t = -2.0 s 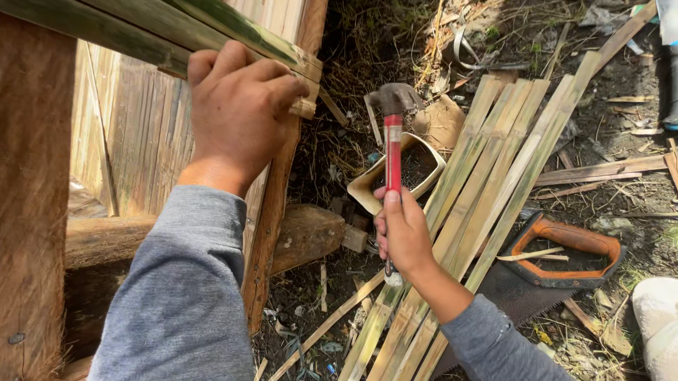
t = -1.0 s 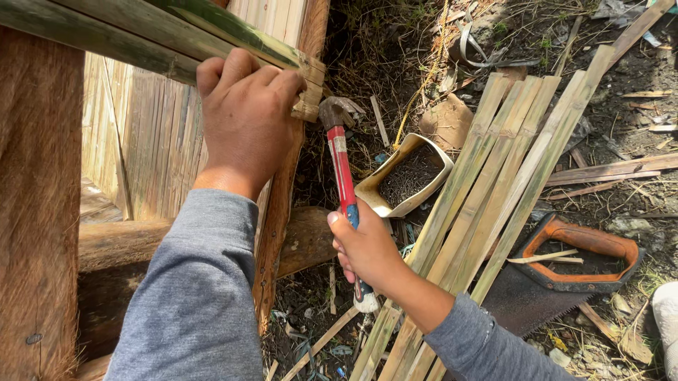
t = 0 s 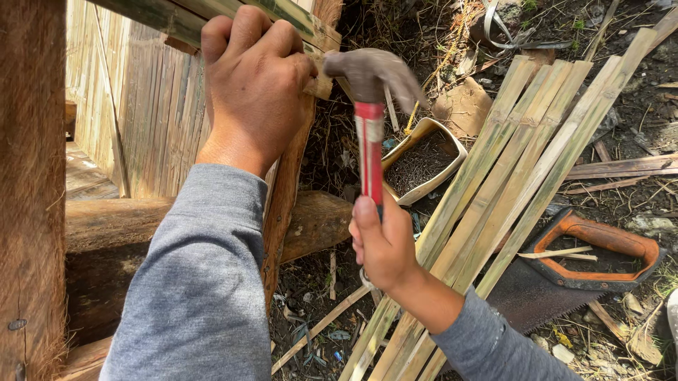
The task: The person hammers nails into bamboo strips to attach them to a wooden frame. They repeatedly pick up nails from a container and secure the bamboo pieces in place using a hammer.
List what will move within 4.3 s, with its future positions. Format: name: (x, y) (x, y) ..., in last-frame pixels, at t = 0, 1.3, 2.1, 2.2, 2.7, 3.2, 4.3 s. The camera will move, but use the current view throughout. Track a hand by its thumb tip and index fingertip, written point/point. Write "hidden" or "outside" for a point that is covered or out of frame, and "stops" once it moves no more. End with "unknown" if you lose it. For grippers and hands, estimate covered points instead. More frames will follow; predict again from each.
red-handled claw hammer: (371, 164) (359, 174) (485, 249) (385, 180) (443, 209) (358, 158) (461, 157)
left hand: (290, 74)/(301, 79) (274, 76)/(261, 74) (277, 70)/(265, 79) (277, 70)/(266, 82) (275, 64)/(265, 69) (282, 73)/(273, 96) (400, 169)/(399, 167)
right hand: (370, 212)/(357, 216) (357, 201)/(351, 213) (432, 268)/(399, 250) (379, 225)/(360, 226) (392, 240)/(369, 235) (361, 192)/(351, 213) (469, 192)/(466, 176)

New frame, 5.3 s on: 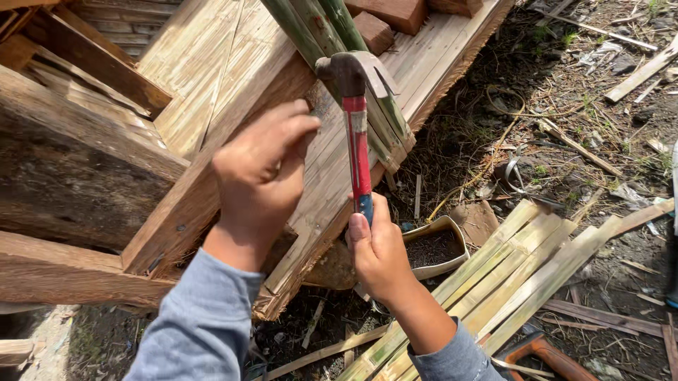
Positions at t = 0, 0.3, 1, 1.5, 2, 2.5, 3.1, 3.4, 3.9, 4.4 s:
red-handled claw hammer: (360, 164) (358, 161) (358, 143) (352, 149) (499, 246) (393, 178) (515, 286) (376, 182) (387, 96) (437, 134)
left hand: (307, 136)/(315, 121) (308, 51)/(310, 54) (308, 48)/(309, 49) (304, 39)/(307, 2) (305, 42)/outside (310, 46)/(309, 3) (315, 41)/(312, 0) (315, 46)/outside (229, 40)/(218, 24) (339, 153)/(335, 150)
right hand: (367, 226)/(365, 209) (351, 215)/(349, 205) (346, 207)/(343, 222) (338, 216)/(335, 223) (398, 250)/(372, 237) (372, 200)/(340, 212) (409, 265)/(391, 239) (351, 223)/(347, 222) (385, 181)/(404, 131) (420, 202)/(441, 159)

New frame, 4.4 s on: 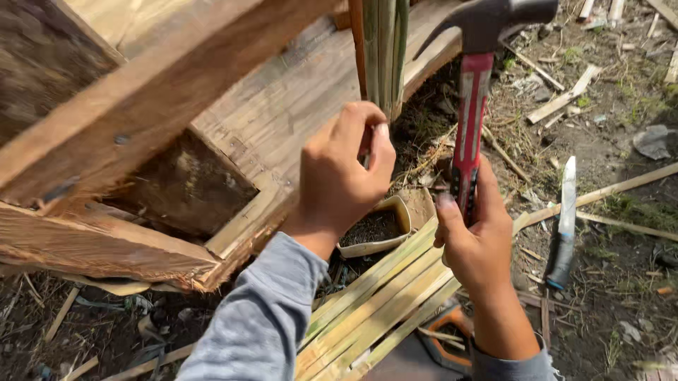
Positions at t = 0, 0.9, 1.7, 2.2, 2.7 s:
red-handled claw hammer: (469, 127) (407, 260) (423, 148) (455, 128) (559, 256)
left hand: (377, 122)/(375, 117) (348, 242)/(350, 248) outside outside outside
right hand: (435, 195)/(463, 154) (403, 284)/(407, 281) (413, 207)/(384, 203) (428, 204)/(385, 206) (488, 256)/(440, 227)

